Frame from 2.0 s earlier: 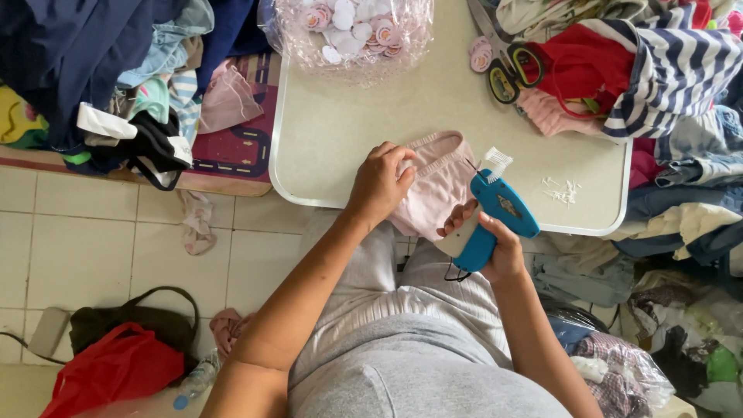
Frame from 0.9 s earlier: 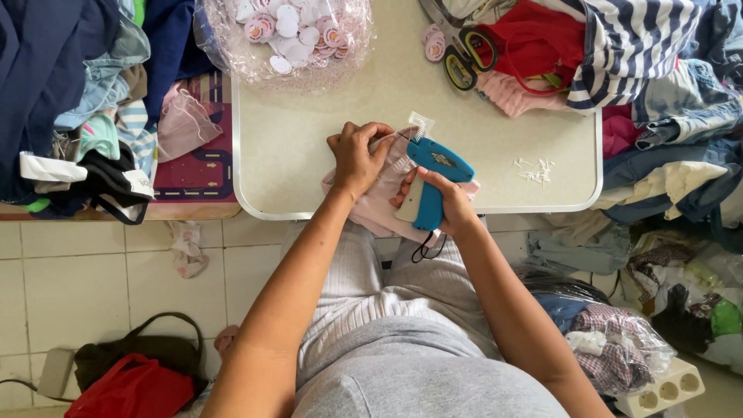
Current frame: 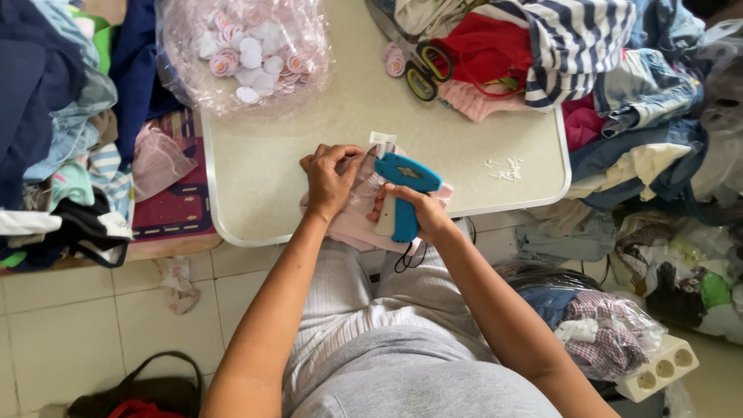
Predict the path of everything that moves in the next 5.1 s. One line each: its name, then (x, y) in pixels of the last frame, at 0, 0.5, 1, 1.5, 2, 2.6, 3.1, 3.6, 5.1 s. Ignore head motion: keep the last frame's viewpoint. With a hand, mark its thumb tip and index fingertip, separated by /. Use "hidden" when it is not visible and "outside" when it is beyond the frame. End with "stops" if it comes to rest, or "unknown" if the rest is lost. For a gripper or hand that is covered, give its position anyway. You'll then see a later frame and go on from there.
blue tagging gun: (403, 188) (420, 197) (443, 219) (426, 216) (425, 217) (441, 217) (421, 182) (386, 172) (453, 218)
pale pink underwear: (363, 207) (395, 203) (444, 211) (442, 217) (437, 220) (445, 225) (449, 207) (449, 207) (431, 233)
left hand: (364, 157)/(363, 153) (361, 167)/(361, 160) (375, 187)/(384, 175) (373, 187)/(382, 171) (372, 192)/(378, 177) (368, 196)/(376, 182) (426, 247)/(419, 250) (461, 246)/(439, 240) (408, 187)/(408, 177)
right hand: (387, 186)/(380, 198) (368, 205)/(370, 200) (379, 213)/(380, 218) (375, 226)/(377, 224) (379, 233)/(381, 224) (383, 227)/(392, 227) (370, 193)/(378, 184) (356, 180)/(361, 169) (400, 228)/(406, 214)

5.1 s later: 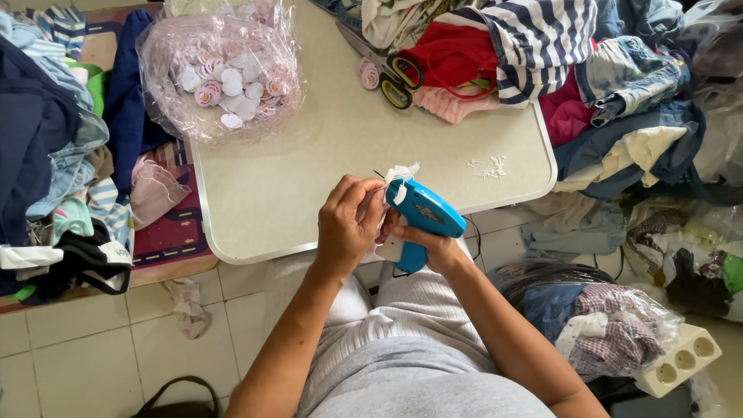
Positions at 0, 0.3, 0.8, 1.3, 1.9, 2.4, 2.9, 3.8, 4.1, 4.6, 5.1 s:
blue tagging gun: (420, 218) (421, 220) (421, 222) (416, 224) (432, 200) (419, 174) (404, 168) stops
pale pink underwear: (381, 232) (381, 233) (379, 237) (377, 241) (351, 218) (347, 219) (342, 222) (228, 318) (190, 335) (74, 332) (156, 244)
round paper tag: hidden hidden hidden hidden (312, 177) (313, 181) (311, 183) (176, 227) (130, 230) (72, 192) hidden
left hand: (384, 193)/(383, 184) (385, 196)/(386, 187) (385, 201)/(383, 187) (376, 196)/(383, 189) (300, 183)/(300, 175) (315, 192)/(309, 169) (316, 186)/(311, 184) (189, 223)/(204, 232) (131, 225)/(156, 231) (90, 193)/(116, 198) (218, 229)/(187, 205)
right hand: (381, 234)/(387, 220) (389, 227)/(393, 209) (391, 223)/(395, 238) (381, 223)/(379, 220) (398, 201)/(401, 190) (404, 199)/(423, 182) (401, 188)/(417, 159) (307, 339)/(324, 336) (268, 347)/(277, 339) (158, 334)/(162, 300) (268, 230)/(259, 222)

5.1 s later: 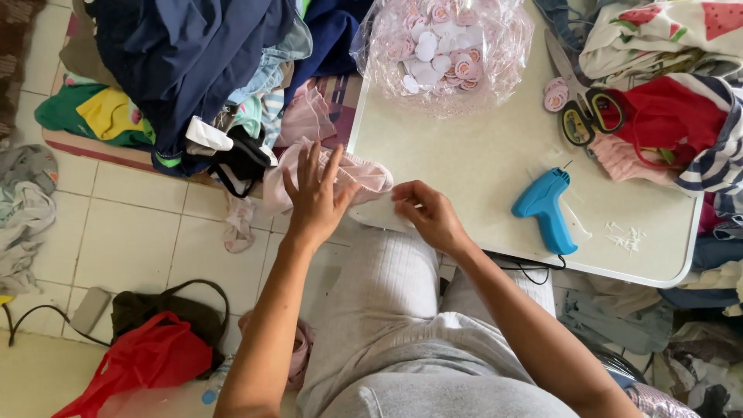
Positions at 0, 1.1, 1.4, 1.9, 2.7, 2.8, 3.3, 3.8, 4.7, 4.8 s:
navy blue shorts: (192, 52) (192, 52) (192, 52) (192, 52) (192, 52) (192, 52) (207, 82) (140, 222) (467, 303) (469, 304)
left hand: (359, 183)/(340, 147) (397, 202)/(379, 161) (321, 160)/(287, 124) (228, 135)/(226, 104) (194, 104)/(140, 91) (164, 81)/(112, 65) (141, 150)/(144, 148) (12, 355)/(2, 319) (477, 238)/(478, 235) (480, 245)/(480, 240)
right hand: (401, 204)/(393, 192) (429, 203)/(421, 194) (444, 218)/(439, 210) (446, 216)/(440, 209) (446, 214)/(440, 208) (446, 214)/(440, 213) (445, 218)/(441, 213) (432, 241)/(427, 223) (485, 333)/(488, 311) (490, 326)/(495, 301)

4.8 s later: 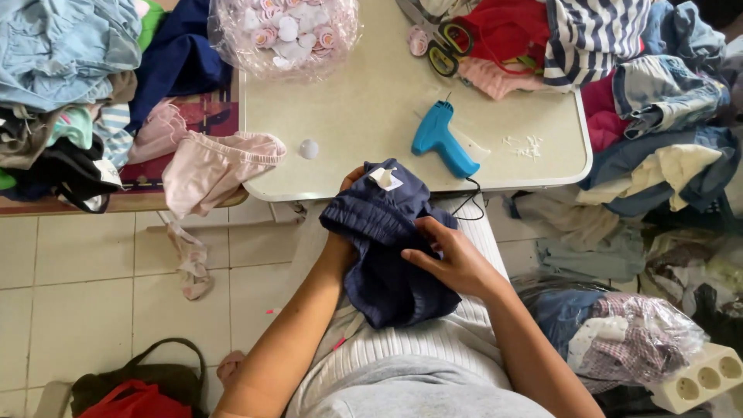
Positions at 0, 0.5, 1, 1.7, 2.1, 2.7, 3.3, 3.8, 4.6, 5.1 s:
navy blue shorts: (389, 244) (390, 252) (397, 254) (397, 256) (399, 256) (398, 255) (391, 247) (389, 250) (387, 246) (395, 254)
left hand: (371, 177)/(373, 174) (360, 185)/(363, 174) (411, 162)/(404, 150) (402, 175)/(402, 171) (402, 174)/(402, 173) (387, 162)/(388, 164) (317, 159)/(313, 146) (315, 65)/(314, 51) (308, 28)/(307, 25) (363, 186)/(362, 183)
right hand: (408, 253)/(410, 231) (398, 190)/(395, 186) (407, 172)/(404, 174) (409, 175)/(406, 182) (409, 174)/(403, 182) (409, 175)/(401, 181) (402, 179)/(399, 180) stops

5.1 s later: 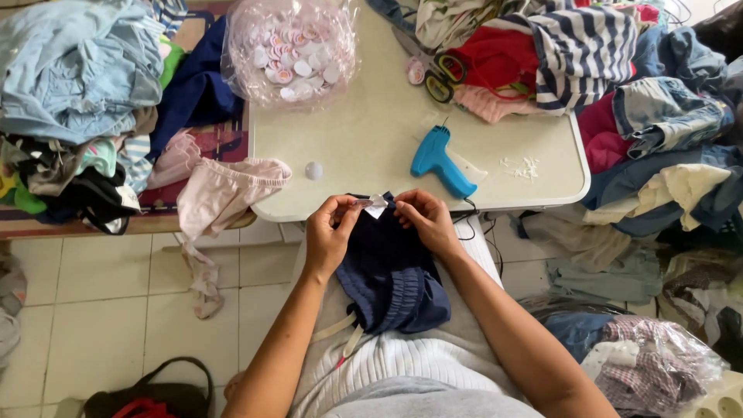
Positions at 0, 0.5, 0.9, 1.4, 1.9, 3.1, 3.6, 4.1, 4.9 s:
round paper tag: (362, 203) (402, 181) (404, 189) (409, 184) (402, 192) (397, 192) (394, 193) stops
left hand: (359, 206)/(359, 204) (397, 181)/(399, 180) (399, 191)/(401, 185) (392, 190)/(403, 178) (392, 190)/(397, 186) stops
right hand: (398, 204)/(396, 200) (404, 201)/(408, 190) (408, 193)/(407, 191) (412, 189)/(409, 195) (406, 194)/(402, 204) (402, 197)/(404, 192) (396, 200)/(397, 193) (393, 203)/(397, 194) (386, 213)/(392, 198)

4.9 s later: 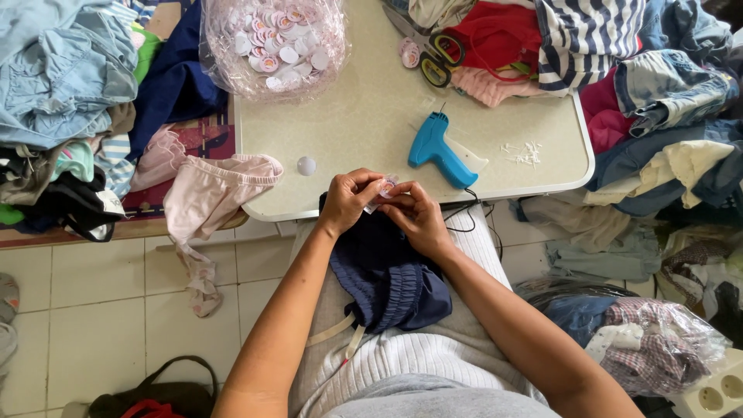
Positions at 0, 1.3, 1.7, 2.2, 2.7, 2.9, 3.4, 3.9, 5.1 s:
blue tagging gun: (438, 149) (438, 149) (438, 149) (434, 149) (457, 191) (441, 204) (425, 209) stops
round paper tag: (387, 188) (387, 187) (387, 187) (384, 181) (384, 173) (381, 172) (382, 177) stops
left hand: (385, 182)/(389, 178) (385, 184)/(388, 179) (385, 182)/(388, 179) (383, 180)/(386, 173) (379, 172)/(381, 165) (375, 171)/(378, 164) (380, 174)/(380, 168) (383, 178)/(383, 168) (386, 182)/(385, 175)
right hand: (383, 208)/(389, 192) (383, 208)/(388, 191) (384, 208)/(388, 189) (438, 173)/(457, 143) (466, 214)/(430, 183) (441, 227)/(412, 202) (422, 233)/(402, 212) (418, 228)/(400, 208) (411, 210)/(398, 206)

